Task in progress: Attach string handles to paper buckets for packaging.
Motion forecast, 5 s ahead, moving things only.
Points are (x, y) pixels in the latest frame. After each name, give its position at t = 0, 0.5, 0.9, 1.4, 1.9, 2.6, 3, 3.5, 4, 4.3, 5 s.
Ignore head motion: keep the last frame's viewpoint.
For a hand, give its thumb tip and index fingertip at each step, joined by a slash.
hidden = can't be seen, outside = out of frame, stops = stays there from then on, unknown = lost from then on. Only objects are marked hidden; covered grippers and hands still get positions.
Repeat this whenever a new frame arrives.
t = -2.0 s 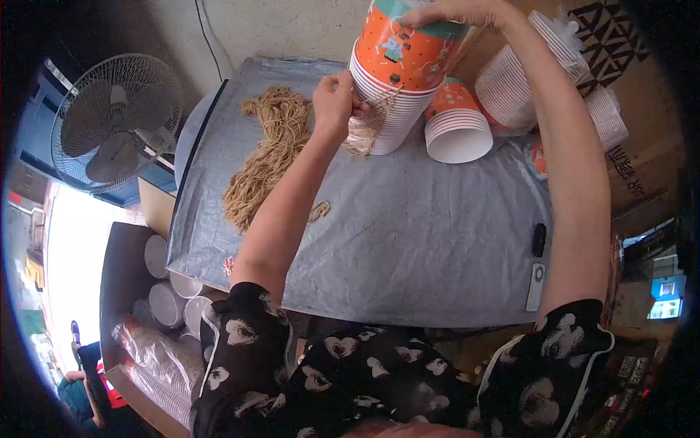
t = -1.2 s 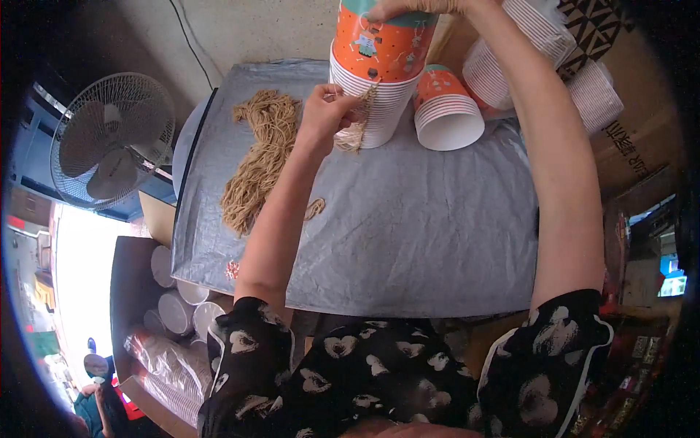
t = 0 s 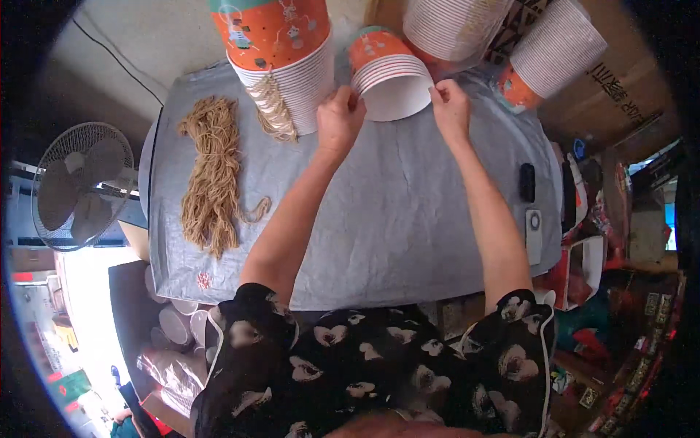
orange printed paper bucket with white inside: (394, 93) (396, 170) (368, 231) (357, 270) (343, 273) (350, 270) (355, 272) (361, 273) (348, 278) (348, 277) (352, 273)
left hand: (360, 102)/(351, 99) (337, 155)/(343, 147) (299, 194)/(327, 184) (318, 247)/(328, 224) (301, 261)/(316, 242) (299, 252)/(314, 246) (288, 252)/(317, 247) (308, 267)/(315, 252) (332, 246)/(333, 225) (336, 238)/(338, 223) (336, 235)/(339, 227)
right hand: (431, 90)/(437, 88) (440, 138)/(444, 137) (407, 251)/(408, 257) (374, 314)/(406, 253) (355, 318)/(382, 251) (351, 315)/(385, 242) (365, 306)/(388, 240) (371, 309)/(382, 284) (347, 326)/(365, 314) (347, 326)/(363, 314) (353, 324)/(374, 314)

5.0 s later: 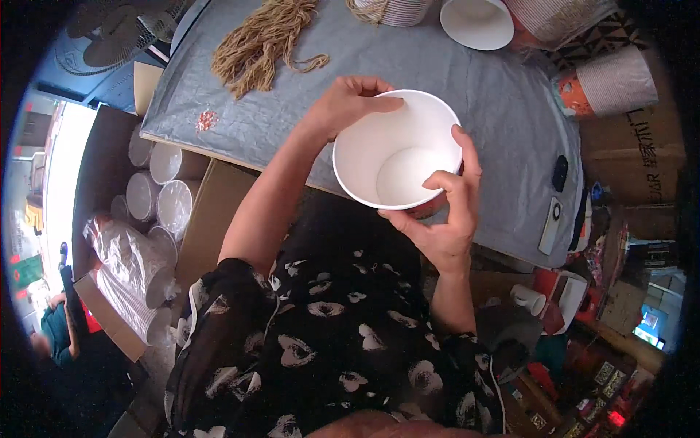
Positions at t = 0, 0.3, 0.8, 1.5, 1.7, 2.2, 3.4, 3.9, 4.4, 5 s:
orange printed paper bucket with white inside: (398, 151) (417, 125) (417, 87) stops
piece of jute string: hidden hidden hidden hidden hidden hidden (337, 108) (377, 152) (402, 153) (420, 161)
left hand: (400, 100)/(399, 102) (312, 72)/(334, 78) (199, 101)/(204, 100) (262, 89)/(260, 84) (284, 71)/(282, 67) (288, 63)/(283, 65) (365, 160)/(357, 154) (333, 127)/(332, 117) (320, 116)/(316, 103) (373, 156)/(375, 149)
right hand: (391, 201)/(434, 183) (414, 174)/(452, 167) (423, 142)/(481, 110) (444, 158)/(455, 145) (442, 159)/(450, 149) (439, 160)/(446, 151) (383, 168)/(364, 162) (445, 199)/(443, 202) (497, 208)/(495, 214) (459, 182)/(469, 160)

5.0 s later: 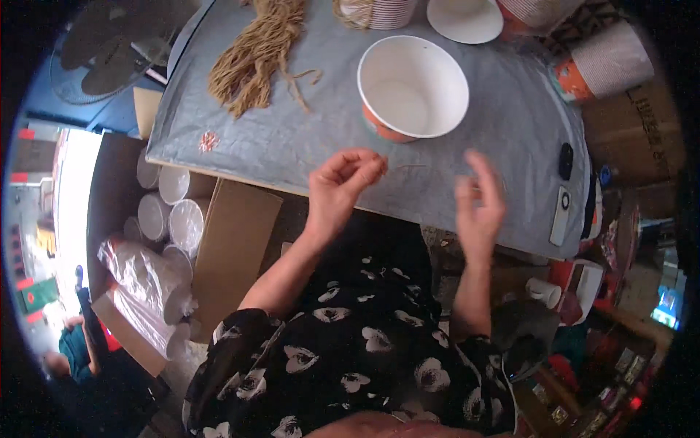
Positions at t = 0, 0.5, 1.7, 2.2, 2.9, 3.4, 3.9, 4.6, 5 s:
orange printed paper bucket with white inside: (411, 90) (411, 90) (408, 121) (409, 122) (408, 119) (412, 117) (390, 93) (384, 80) (390, 84)
piece of jute string: (421, 165) (453, 177) (424, 167) (422, 168) (423, 171) (413, 168) (413, 142) (420, 163) (450, 166)
left hand: (374, 163)/(376, 157) (395, 184)/(396, 182) (385, 189)/(394, 180) (388, 190)/(397, 180) (387, 188)/(395, 178) (384, 185)/(405, 174) (382, 149)/(400, 138) (380, 135)/(401, 120) (443, 158)/(423, 168)
right hand: (463, 182)/(472, 159) (416, 189)/(413, 187) (419, 166)/(418, 174) (420, 168)/(419, 177) (425, 168)/(426, 178) (417, 167)/(415, 166) (413, 170)/(416, 158) (437, 194)/(437, 190) (461, 177)/(458, 174)

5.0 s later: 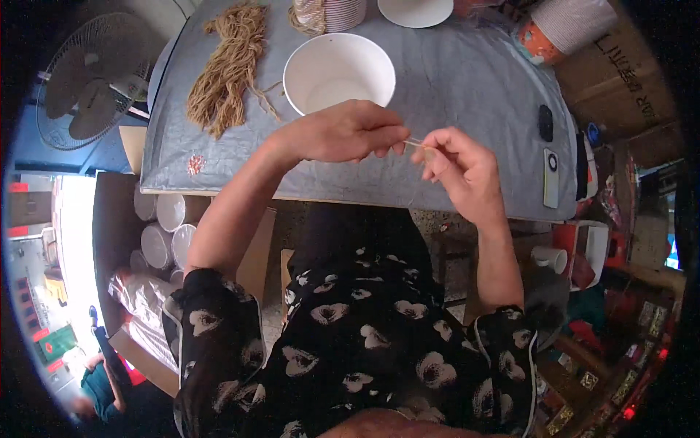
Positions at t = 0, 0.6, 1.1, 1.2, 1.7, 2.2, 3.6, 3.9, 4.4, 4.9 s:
piece of jute string: (413, 143) (418, 135) (403, 137) (400, 139) (389, 147) (383, 136) (388, 148) (389, 152) (382, 153) (384, 153)
left hand: (404, 137)/(389, 151) (397, 135)/(399, 134) (388, 143)/(386, 138) (385, 144)/(384, 137) (378, 146)/(375, 130) (370, 134)/(374, 137) (383, 151)/(384, 147) (383, 155)/(384, 151) (377, 149)/(373, 144) (376, 150)/(374, 147)
right hand: (426, 152)/(423, 150) (434, 131)/(427, 131) (415, 126)/(408, 130) (409, 129)/(403, 134) (396, 137)/(387, 137) (395, 147)/(397, 138) (399, 145)/(395, 148) (403, 137)/(392, 142) (388, 152)/(383, 144) (395, 148)/(387, 147)

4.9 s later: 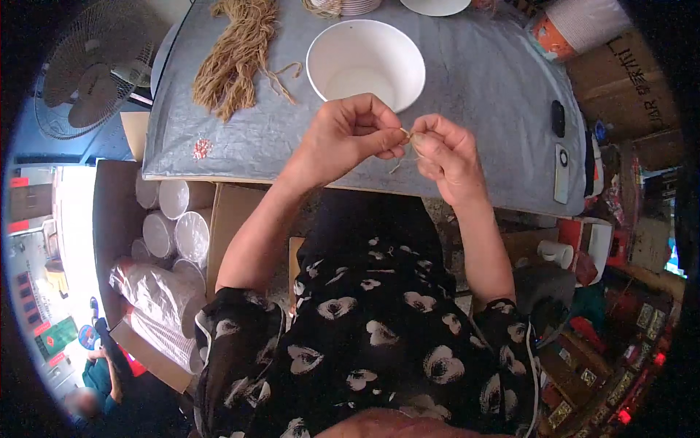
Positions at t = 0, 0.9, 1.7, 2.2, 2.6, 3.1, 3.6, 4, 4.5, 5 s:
orange printed paper bucket with white inside: (365, 67) (365, 67) (365, 67) (365, 67) (368, 77) (350, 74) (345, 70) stops
piece of jute string: (407, 139) (419, 127) (426, 125) (425, 132) (462, 151) (475, 136) (449, 142) (472, 135) (421, 132) (418, 155)
left hand: (400, 135)/(397, 132) (409, 129)/(408, 129) (398, 128)/(416, 128) (414, 138)/(411, 130) (397, 136)/(398, 126) (380, 126)/(374, 115) (452, 187)/(450, 165) (391, 165)/(390, 163) (396, 174)/(394, 170) (373, 156)/(376, 147)
right hand: (419, 134)/(410, 133) (428, 121)/(420, 119) (441, 116)/(435, 113) (440, 136)/(438, 136) (506, 170)/(501, 168) (552, 167)/(542, 173) (499, 153)/(484, 153) (504, 149)/(493, 149) (440, 159)/(439, 138) (448, 154)/(444, 154)

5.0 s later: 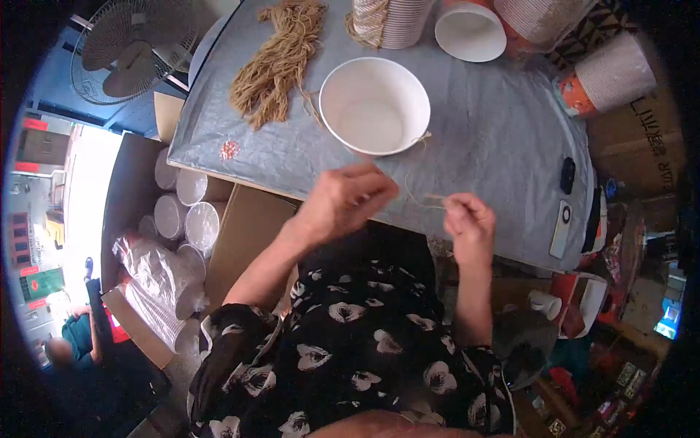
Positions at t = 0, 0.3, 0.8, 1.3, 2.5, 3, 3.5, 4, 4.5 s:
orange printed paper bucket with white inside: (374, 106) (374, 109) (388, 103) (379, 130) (360, 127) (363, 126) (365, 123) (362, 122) (355, 109)
piece of jute string: (424, 198) (478, 157) (424, 87) (410, 107) (374, 120) (374, 119) (383, 110) (378, 108) (343, 111)
left hand: (382, 195)/(387, 188) (340, 153)/(342, 135) (357, 146)/(348, 123) (329, 182)/(344, 169) (324, 186)/(331, 177) (324, 188)/(336, 174) (329, 183)/(340, 169) (324, 187)/(342, 171) (338, 161)/(349, 150)
right hand: (451, 202)/(448, 202) (515, 132)/(514, 129) (398, 110)/(397, 111) (387, 160)/(389, 161) (361, 163)/(363, 164) (360, 168)/(363, 170) (362, 159)/(369, 163) (359, 158)/(367, 162) (379, 131)/(375, 114)

